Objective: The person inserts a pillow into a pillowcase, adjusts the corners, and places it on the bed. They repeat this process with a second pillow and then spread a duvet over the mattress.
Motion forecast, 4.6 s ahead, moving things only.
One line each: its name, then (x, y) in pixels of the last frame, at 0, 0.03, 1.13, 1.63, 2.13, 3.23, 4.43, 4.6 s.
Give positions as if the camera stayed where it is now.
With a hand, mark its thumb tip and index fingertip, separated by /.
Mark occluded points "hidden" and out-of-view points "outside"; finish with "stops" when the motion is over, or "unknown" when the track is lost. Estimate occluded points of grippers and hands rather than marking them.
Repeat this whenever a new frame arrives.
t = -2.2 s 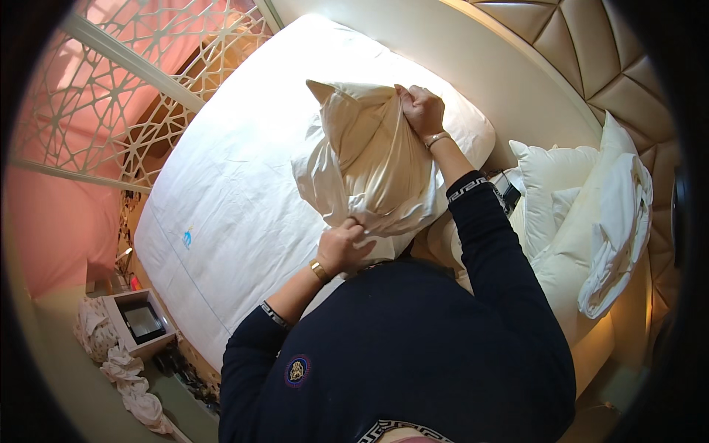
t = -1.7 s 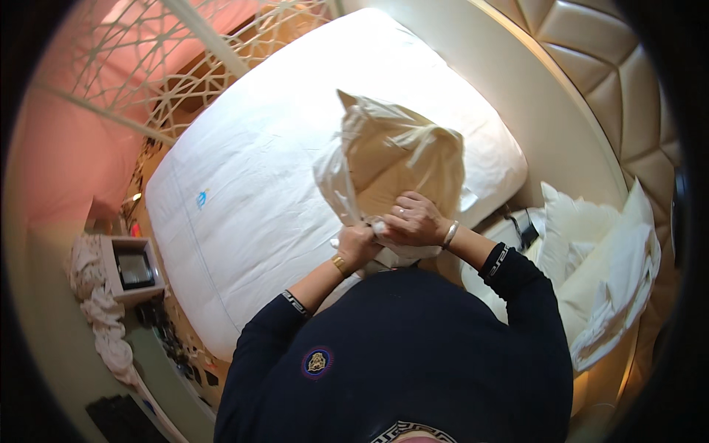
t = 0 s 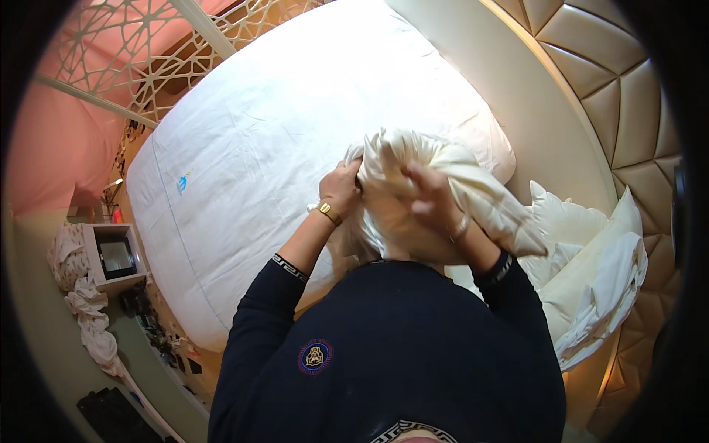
cream pillow: (438, 199) (438, 199) (374, 174) (318, 213) (283, 245) (277, 276) (357, 176) (380, 160)
white pillowcase: (352, 221) (351, 221) (292, 223) (410, 219) (417, 201) (408, 255) (296, 278) (302, 245)
left hand: (364, 180)/(363, 161) (361, 180)/(361, 166) (417, 228)/(409, 155) (306, 193)/(312, 195) (201, 238)/(198, 223) (197, 321)/(193, 320) (300, 254)/(311, 227) (314, 252)/(327, 229)
right hand: (404, 183)/(408, 174) (405, 194)/(411, 184) (323, 212)/(313, 196) (367, 258)/(362, 248) (416, 224)/(415, 212) (376, 195)/(378, 193) (436, 171)/(433, 165) (453, 164)/(447, 163)

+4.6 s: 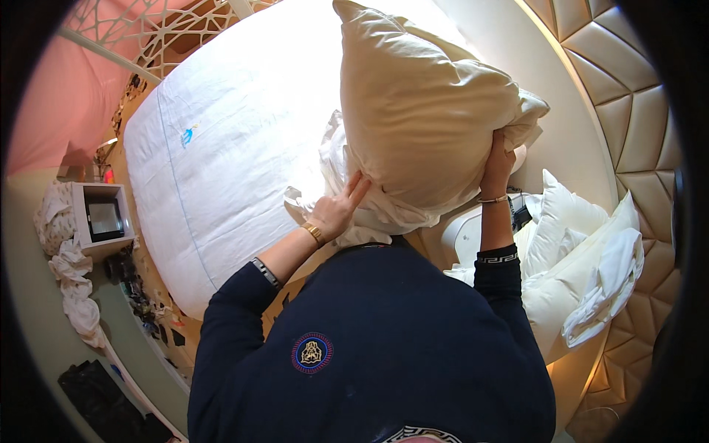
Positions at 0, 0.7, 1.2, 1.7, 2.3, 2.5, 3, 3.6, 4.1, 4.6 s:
cream pillow: (427, 116) (456, 183) (474, 159) (481, 153) (501, 166) (506, 168) (487, 184) (428, 143) (456, 87) (488, 180)
white pillowcase: (338, 194) (330, 193) (339, 190) (313, 193) (338, 192) (339, 172) (338, 158) (265, 222) (252, 230) (382, 236)
left hand: (348, 204)/(366, 179) (344, 222)/(341, 221) (355, 225)/(350, 225) (368, 192)/(352, 161) (281, 159)/(287, 158) (287, 141)/(302, 147) (222, 171)/(231, 175) (155, 246)/(163, 250) (171, 278)/(171, 278) (363, 197)/(366, 200)
right hand: (498, 128)/(488, 128) (520, 199)/(527, 199) (405, 188)/(412, 169) (389, 205)/(396, 202) (476, 193)/(473, 185) (494, 205)/(485, 193) (558, 184)/(561, 163) (590, 87)/(587, 75) (576, 53)/(573, 40) (502, 146)/(498, 142)

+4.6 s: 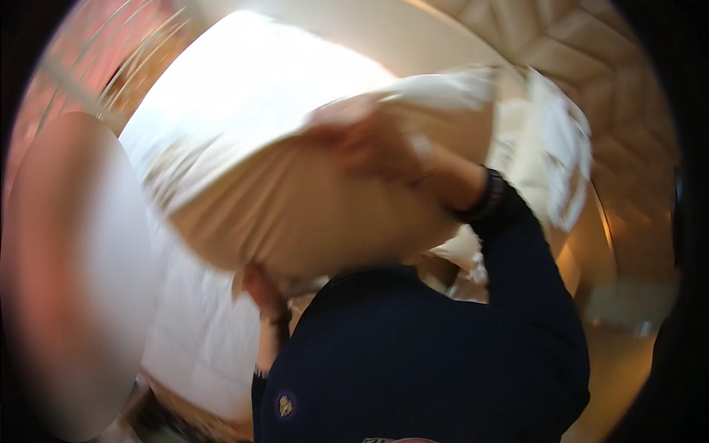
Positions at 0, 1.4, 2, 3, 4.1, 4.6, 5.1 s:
cream pillow: (327, 188) (551, 153) (575, 180) (616, 170) (584, 159) (572, 149) (572, 149)
white pillowcase: (299, 288) (374, 232) (436, 235) (566, 188) (527, 199) (524, 196) (344, 246)
left hand: (257, 264)/(264, 263) (369, 216)/(362, 242) (450, 180)/(446, 172) (606, 141)/(605, 140) (571, 165)/(567, 163) (570, 188)/(572, 179) (275, 205)/(272, 187)
right hand: (320, 138)/(311, 138) (588, 145)/(608, 135) (630, 241)/(644, 245) (652, 236)/(653, 239) (594, 232)/(607, 239) (483, 230)/(495, 200) (413, 220)/(409, 225)

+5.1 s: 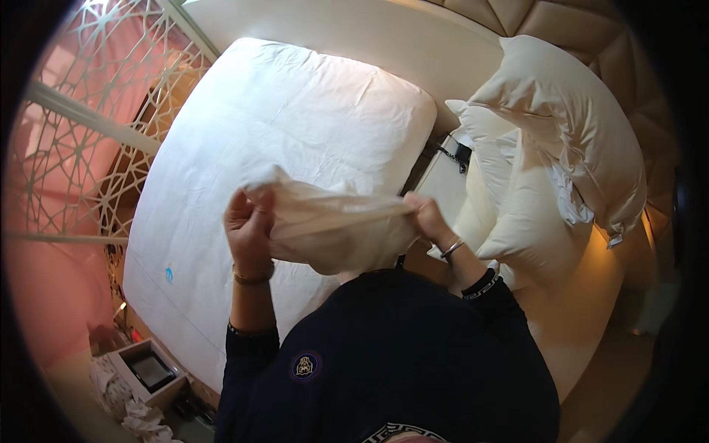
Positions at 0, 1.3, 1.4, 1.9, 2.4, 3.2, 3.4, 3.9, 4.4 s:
white pillowcase: (332, 227) (283, 273) (282, 278) (302, 250) (287, 267) (306, 274) (328, 260) (332, 250) (327, 252)
left hand: (270, 198)/(269, 187) (245, 252)/(262, 242) (247, 255)/(262, 243) (300, 270)/(293, 251) (317, 277)/(323, 261) (315, 346)/(329, 331) (304, 294)/(309, 276) (301, 264)/(309, 250) (283, 232)/(290, 230)
right hand: (402, 206)/(400, 211) (313, 274)/(309, 269) (308, 279)/(300, 273) (330, 234)/(344, 199) (301, 268)/(293, 261) (318, 249)/(314, 231) (340, 225)/(340, 204) (332, 262)/(329, 236) (351, 272)/(348, 268)

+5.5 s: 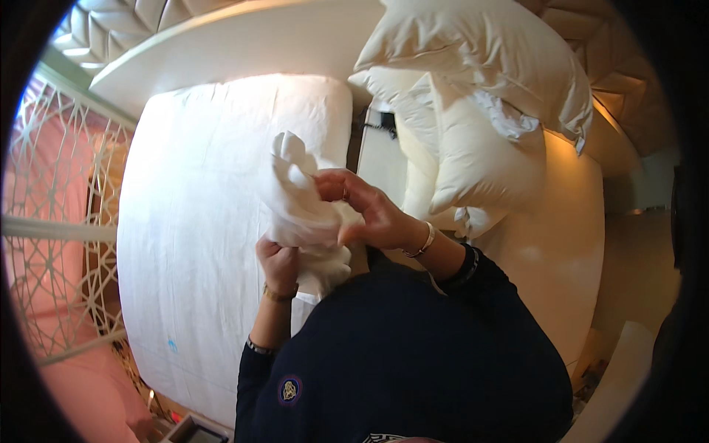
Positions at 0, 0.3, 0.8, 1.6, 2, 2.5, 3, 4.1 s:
white pillowcase: (310, 238) (379, 216) (365, 195) (326, 360) (349, 427) outside outside outside
white inner pillow cover: (294, 183) (399, 128) (477, 24) (503, 169) (503, 169) hidden hidden hidden
white duvet with blue stripe: (216, 227) (216, 227) (216, 227) (216, 227) (216, 227) (216, 227) (216, 227) (231, 408)
left hand: (299, 233)/(302, 226) (347, 190)/(350, 183) (344, 155)/(349, 157) (311, 386)/(306, 384) outside outside outside outside
right hand: (329, 248)/(313, 175) (414, 175)/(403, 151) (475, 15)/outside (329, 323)/(325, 322) (336, 390)/(336, 386) (335, 422)/(334, 419) (352, 433)/(354, 429) (301, 431)/(300, 428)

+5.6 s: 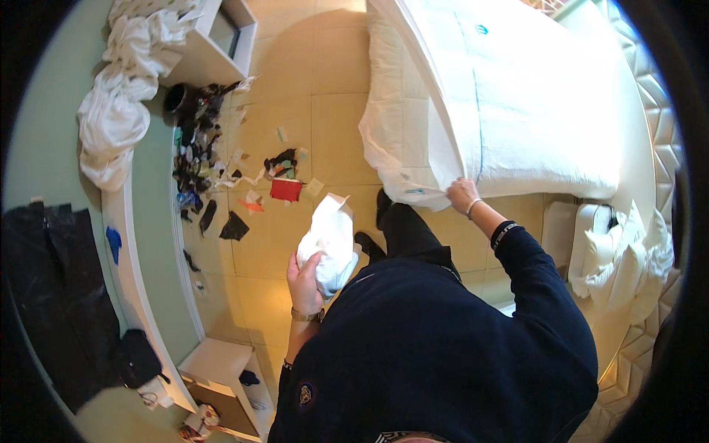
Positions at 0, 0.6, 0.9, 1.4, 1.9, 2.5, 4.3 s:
white pillowcase: (329, 246) (344, 166) (339, 148) (302, 99) (288, 58) outside hidden
white duvet with blue stripe: (498, 100) (481, 119) (458, 126) (457, 95) outside outside (527, 10)
left hand: (317, 255)/(309, 244) (319, 174)/(314, 167) (314, 154)/(310, 149) (274, 90)/(276, 80) (306, 43)/(308, 39) outside outside
right hand: (452, 195)/(453, 195) (386, 178)/(385, 180) (380, 201)/(384, 204) (398, 196)/(395, 196) (524, 80)/(518, 62) (470, 10)/(462, 3) (529, 56)/(532, 60)

